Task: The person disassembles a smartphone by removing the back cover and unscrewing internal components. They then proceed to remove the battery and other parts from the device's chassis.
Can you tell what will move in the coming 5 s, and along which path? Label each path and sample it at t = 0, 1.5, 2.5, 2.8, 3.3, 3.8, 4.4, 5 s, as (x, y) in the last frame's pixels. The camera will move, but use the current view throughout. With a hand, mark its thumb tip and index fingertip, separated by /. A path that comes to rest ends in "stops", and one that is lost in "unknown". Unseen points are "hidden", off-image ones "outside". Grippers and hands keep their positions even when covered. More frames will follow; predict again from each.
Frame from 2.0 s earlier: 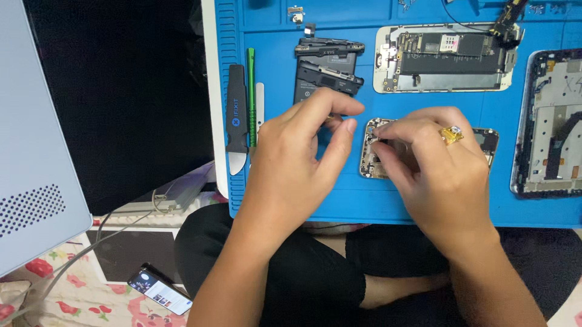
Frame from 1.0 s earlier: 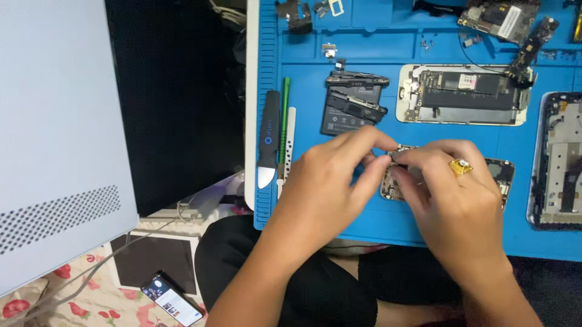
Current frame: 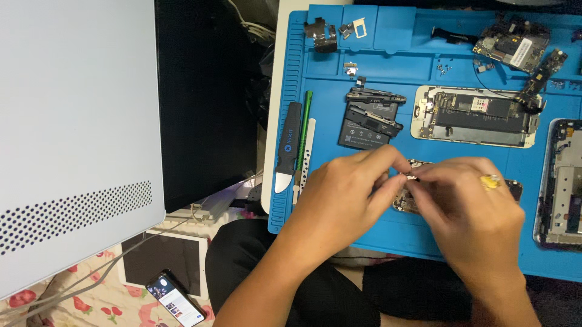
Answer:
brass-colored precision screwdriver: (380, 182) (383, 171) (374, 158) (374, 162) (374, 168) (372, 156) (376, 159) (376, 164)
small black flex part with metal bracket: (411, 177) (419, 190) (410, 178) (411, 178) (416, 182) (417, 187) (411, 177) (416, 181)
left hand: (399, 183)/(401, 175) (406, 187)/(419, 164) (394, 164)/(405, 154) (402, 175)/(404, 162) (405, 181)/(412, 160) (396, 164)/(401, 149) (391, 166)/(394, 157) (403, 180)/(408, 156)
right hand: (411, 177)/(425, 178) (412, 196)/(432, 189) (406, 177)/(413, 171) (410, 174)/(422, 172) (408, 184)/(430, 181) (414, 180)/(426, 173) (410, 173)/(416, 167) (411, 185)/(426, 178)

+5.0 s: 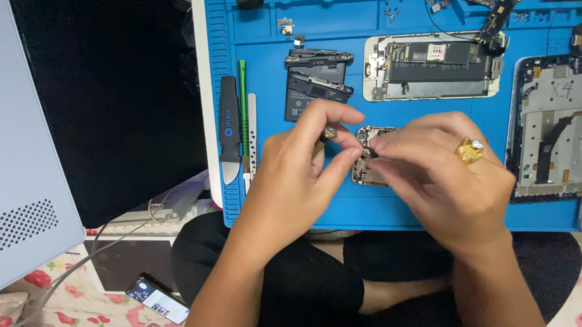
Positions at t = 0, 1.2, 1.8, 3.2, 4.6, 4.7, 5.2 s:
brass-colored precision screwdriver: (324, 139) (328, 140) (321, 133) (325, 155) hidden hidden hidden
left hand: (355, 154)/(356, 125) (359, 151)/(359, 122) (350, 137)/(352, 115) (325, 175)/(347, 157) (351, 143)/(364, 131) (345, 135)/(358, 119) (341, 132)/(357, 116)
right hand: (366, 157)/(380, 148) (366, 155)/(375, 153) (373, 144)/(379, 145) (388, 150)/(385, 144) (385, 157)/(381, 142) (372, 152)/(381, 141) (363, 141)/(369, 142)

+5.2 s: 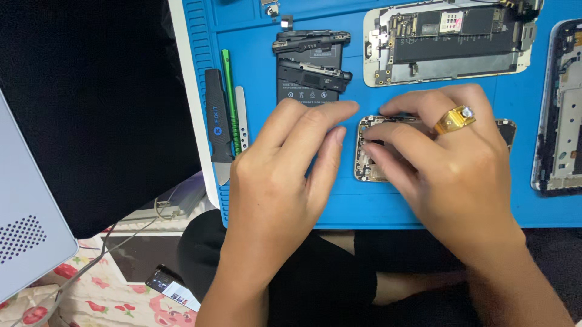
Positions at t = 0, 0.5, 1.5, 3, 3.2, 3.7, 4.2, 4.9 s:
brass-colored precision screwdriver: hidden hidden hidden hidden hidden (328, 139) (333, 151) hidden
small black flex part with metal bracket: (366, 144) (375, 150) (367, 144) (385, 160) (385, 163) (382, 162) (383, 163) (380, 158)
left hand: (337, 129)/(355, 109) (343, 133)/(357, 114) (341, 135)/(357, 114) (376, 161)/(382, 156) (375, 163)/(376, 166) (377, 165)/(387, 154) (359, 152)/(384, 152) (371, 152)/(372, 154)
right hand: (367, 133)/(374, 134) (379, 131)/(370, 137) (369, 135)/(373, 133) (386, 149)/(393, 163) (388, 151)/(395, 163) (389, 156)/(431, 140) (391, 153)/(441, 135) (383, 154)/(413, 142)

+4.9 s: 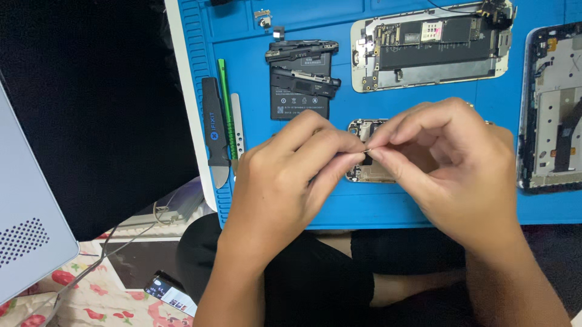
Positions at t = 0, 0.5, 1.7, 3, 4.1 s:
small black flex part with metal bracket: (366, 156) (363, 147) (355, 140) (353, 148) (365, 159)
left hand: (357, 150)/(358, 153) (330, 138)/(339, 129) (331, 139)/(338, 129) (333, 142)/(340, 133) (353, 146)/(366, 143)
right hand: (370, 153)/(397, 141) (372, 144)/(379, 133) (364, 133)/(363, 137) (356, 135)/(360, 141) (371, 147)/(375, 149)

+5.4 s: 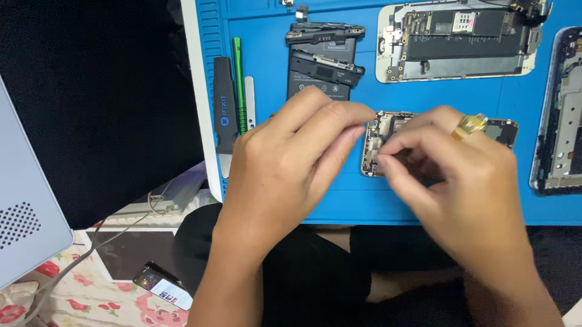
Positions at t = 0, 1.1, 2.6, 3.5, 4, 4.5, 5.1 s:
small black flex part with metal bracket: (378, 160) hidden (385, 142) (384, 150) (385, 135) (387, 126) (392, 142)
left hand: (353, 125)/(367, 119) (355, 133)/(365, 123) (342, 134)/(354, 127) (347, 130)/(359, 112) (343, 133)/(351, 115) (343, 128)/(356, 113) (355, 129)/(367, 116)
right hand: (383, 151)/(386, 155) (390, 134)/(380, 134) (394, 153)/(376, 133) (380, 150)/(389, 141) (395, 132)/(392, 137) (392, 126)/(390, 123) (399, 140)/(390, 136)

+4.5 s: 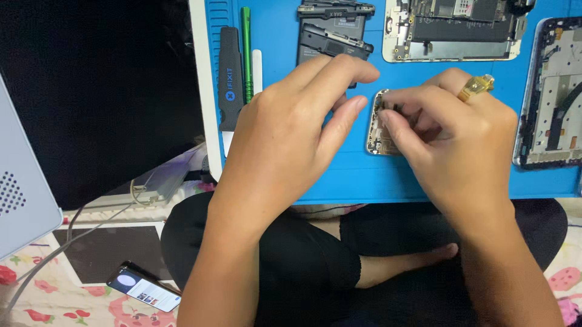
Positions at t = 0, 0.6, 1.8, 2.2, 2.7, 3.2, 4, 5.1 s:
brass-colored precision screwdriver: hidden hidden hidden hidden (360, 75) (366, 85) (372, 91) (377, 84)
small black flex part with metal bracket: (386, 107) (393, 121) (388, 115) hidden hidden hidden hidden (390, 129)
left hand: (356, 99)/(370, 83) (368, 100)/(378, 88) (373, 100)/(386, 89) (361, 104)/(369, 96) (381, 87)/(367, 71) (406, 96)/(388, 80) (404, 101)/(385, 91) (404, 100)/(381, 89)
right hand: (389, 107)/(389, 103) (399, 118)/(391, 114) (410, 117)/(386, 115) (384, 117)/(388, 117) (391, 130)/(387, 115) (390, 130)/(385, 116) (390, 129)/(390, 119) (396, 97)/(404, 104)

